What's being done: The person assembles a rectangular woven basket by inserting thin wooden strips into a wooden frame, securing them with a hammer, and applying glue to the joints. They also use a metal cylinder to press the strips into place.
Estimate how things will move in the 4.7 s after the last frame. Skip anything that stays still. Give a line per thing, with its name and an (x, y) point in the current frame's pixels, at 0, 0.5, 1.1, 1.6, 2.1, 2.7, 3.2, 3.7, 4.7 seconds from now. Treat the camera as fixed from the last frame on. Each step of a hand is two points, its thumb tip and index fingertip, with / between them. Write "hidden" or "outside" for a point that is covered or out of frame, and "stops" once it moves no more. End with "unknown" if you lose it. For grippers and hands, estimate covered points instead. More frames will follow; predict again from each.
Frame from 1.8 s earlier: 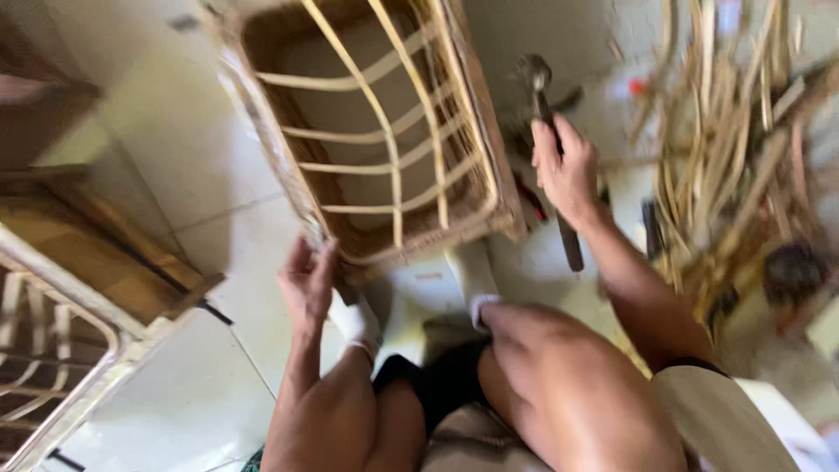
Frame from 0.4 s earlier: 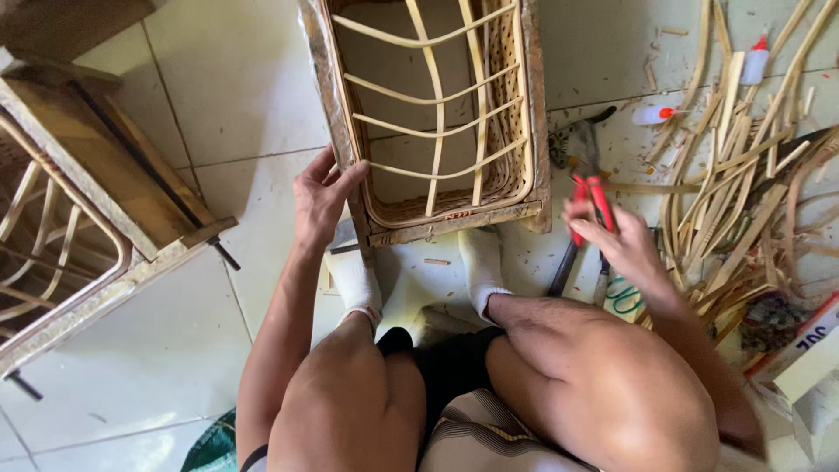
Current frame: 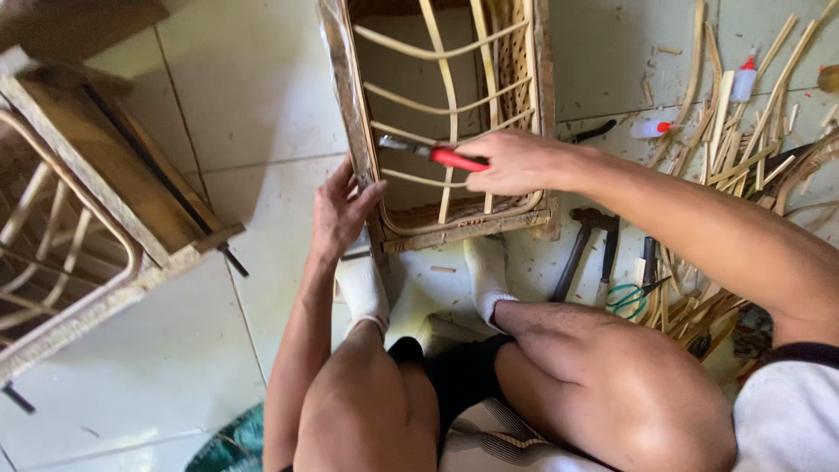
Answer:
red-handled pliers: (437, 155) (419, 163) (439, 206) (435, 204) (431, 200) (438, 220) (436, 215) (413, 125) (413, 85)
left hand: (383, 185)/(364, 146) (383, 189)/(364, 150) (390, 226)/(370, 191) (389, 214)/(371, 186) (396, 212)/(375, 186) (405, 233)/(373, 197) (395, 222)/(371, 191) (377, 145)/(361, 113) (370, 101)/(356, 74)
right hand: (477, 187)/(459, 165) (455, 191)/(454, 175) (481, 232)/(482, 231) (474, 231)/(477, 223) (476, 226)/(471, 213) (481, 239)/(461, 224) (478, 229)/(465, 211) (455, 153)/(448, 142) (459, 116)/(446, 109)

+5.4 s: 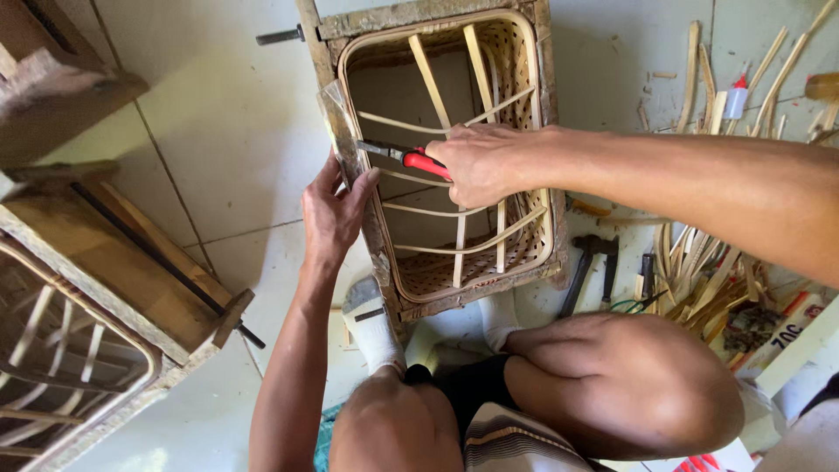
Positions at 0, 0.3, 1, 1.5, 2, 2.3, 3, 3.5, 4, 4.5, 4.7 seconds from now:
wooden mould frame with woven basket: (442, 157) (443, 158) (435, 157) (450, 161) (438, 156) (444, 158) (448, 177) (444, 180) (443, 171) stops
red-handled pliers: (408, 157) (415, 126) (380, 113) (482, 92) (575, 30) (550, 66) stops
left hand: (374, 174)/(348, 144) (356, 135)/(344, 110) (348, 122)/(326, 89) (381, 62)/(366, 12) (369, 34)/(401, 10) (401, 40)/(414, 1) (428, 35)/outside (417, 40)/(472, 3) (358, 61)/(405, 27) (319, 49)/(318, 17) (318, 168)/(293, 135)
right hand: (469, 184)/(435, 147) (472, 153)/(452, 143) (430, 151)/(425, 141) (500, 131)/(480, 121) (574, 50)/(566, 61) (549, 53)/(564, 59) (424, 41)/(418, 50) (442, 62)/(433, 43) (378, 70)/(389, 91) (413, 96)/(423, 63) (532, 136)/(538, 102)

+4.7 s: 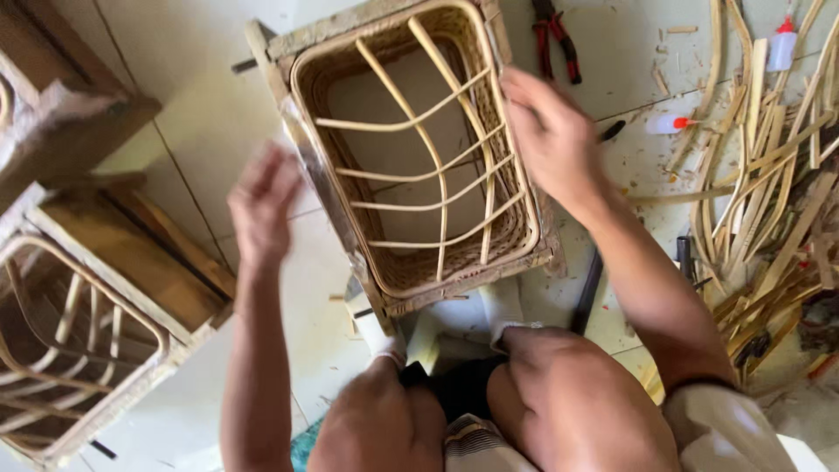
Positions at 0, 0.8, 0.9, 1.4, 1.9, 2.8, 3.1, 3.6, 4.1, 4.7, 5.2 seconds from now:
wooden mould frame with woven basket: (409, 151) (410, 162) (410, 162) (399, 148) (404, 153) (412, 163) (400, 154) (413, 155) (447, 154) (453, 151) (441, 146)
dark ball-peen hammer: (593, 278) (593, 278) (593, 278) (642, 294) (640, 291) (608, 342) (634, 317) (568, 186) (333, 318) (306, 369) (301, 285)
left hand: (298, 163)/(278, 135) (373, 282)/(338, 254) (376, 288)/(352, 268) (390, 297)/(415, 274) (399, 297)/(395, 273) (410, 304)/(395, 276) (361, 254)/(338, 219) (372, 255)/(351, 226) (408, 296)/(381, 258) (415, 298)/(377, 251) (399, 267)/(382, 238)
right hand: (505, 111)/(507, 76) (596, 264)/(622, 244) (600, 259)/(622, 242) (571, 267)/(592, 253) (597, 254)/(609, 250) (565, 289)/(564, 275) (582, 248)/(580, 241) (553, 128)/(561, 146) (423, 268)/(410, 237) (433, 278)/(420, 250) (397, 212)/(397, 198)

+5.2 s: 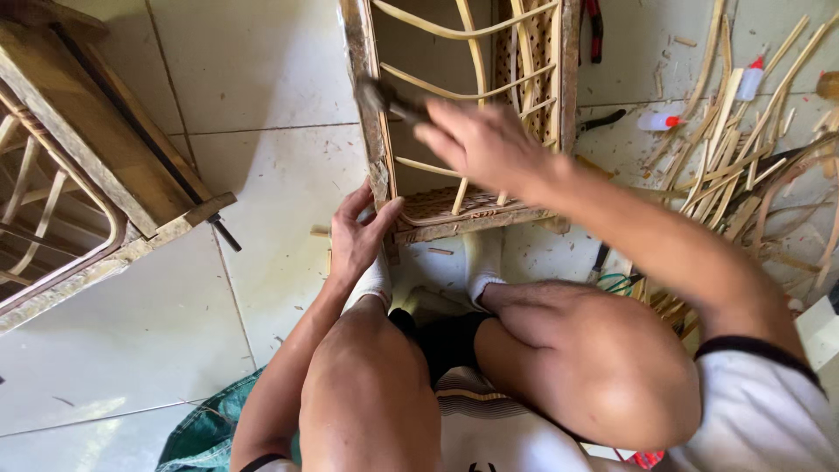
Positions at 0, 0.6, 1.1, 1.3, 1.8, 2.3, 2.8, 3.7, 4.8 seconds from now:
wooden mould frame with woven basket: (461, 92) (452, 90) (440, 88) (432, 93) (421, 92) (410, 92) (411, 86) (385, 23) (395, 49)
dark ball-peen hammer: (419, 118) (431, 31) outside outside outside outside outside (572, 245) (623, 215)
left hand: (396, 206)/(379, 176) (388, 205)/(372, 175) (367, 118)/(349, 90) (361, 125)/(341, 98) (342, 131)/(318, 101) (391, 258)/(397, 227) (384, 246)/(388, 213) (283, 150)/(255, 121) (293, 150)/(280, 171)
right hand: (426, 134)/(424, 124) (421, 59)/(433, 67) outside/(373, 9) outside outside outside outside (527, 256)/(538, 245) (484, 241)/(515, 195)

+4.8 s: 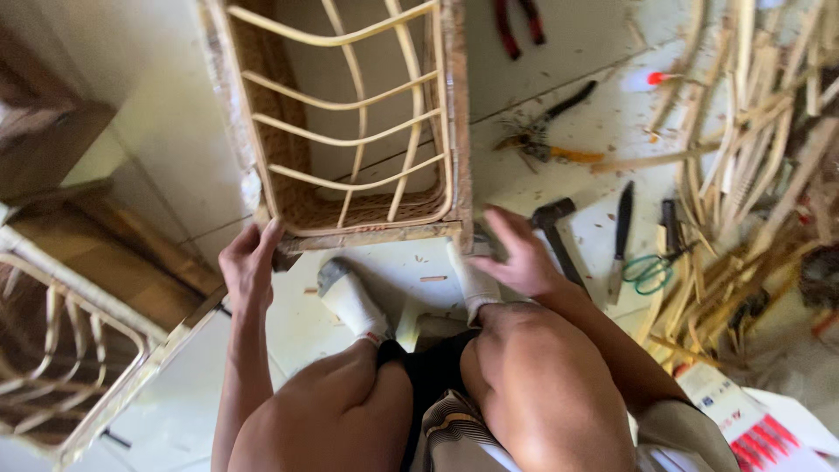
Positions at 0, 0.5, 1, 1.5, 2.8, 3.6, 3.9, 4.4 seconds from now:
wooden mould frame with woven basket: (343, 98) (350, 104) (369, 108) (359, 107) (306, 64) (310, 92) (315, 95) (295, 100)
dark ball-peen hammer: (560, 249) (560, 249) (560, 249) (560, 249) (560, 249) (571, 238) (509, 188) outside
left hand: (277, 224)/(271, 245) (325, 245)/(322, 249) (313, 212)/(317, 215) (241, 155)/(285, 162) (304, 232)/(305, 216) (271, 103)/(163, 79) (243, 96)/(197, 72) (237, 123)/(179, 100)
right hand: (470, 262)/(486, 211) (493, 242)/(508, 186) (524, 210)/(529, 177) (555, 57)/(527, 59) (453, 198)/(470, 193) (564, 218)/(570, 221) (668, 101)/(633, 121) (227, 53)/(222, 23)

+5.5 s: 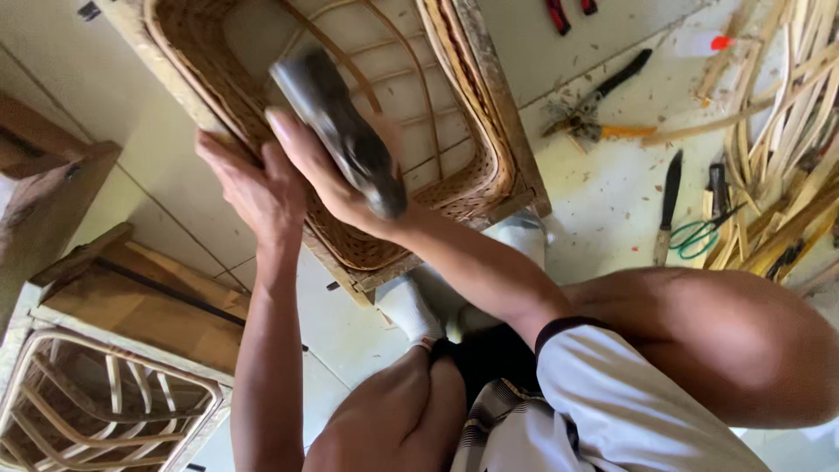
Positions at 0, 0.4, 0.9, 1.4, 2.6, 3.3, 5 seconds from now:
wooden mould frame with woven basket: (328, 111) (339, 113) (347, 110) (350, 113) (347, 108) (359, 98) (235, 71)
dark ball-peen hammer: (343, 138) (300, 114) (374, 160) (373, 154) outside outside (716, 326)
left hand: (265, 153)/(206, 132) (260, 133)/(206, 123) (263, 133)/(188, 112) (265, 125)/(191, 110) (270, 152)/(206, 128) (284, 125)/(222, 106) outside
right hand: (289, 145)/(278, 125) (255, 116)/(255, 112) (324, 146)/(317, 140) (334, 150)/(333, 137) outside outside (748, 47)/outside

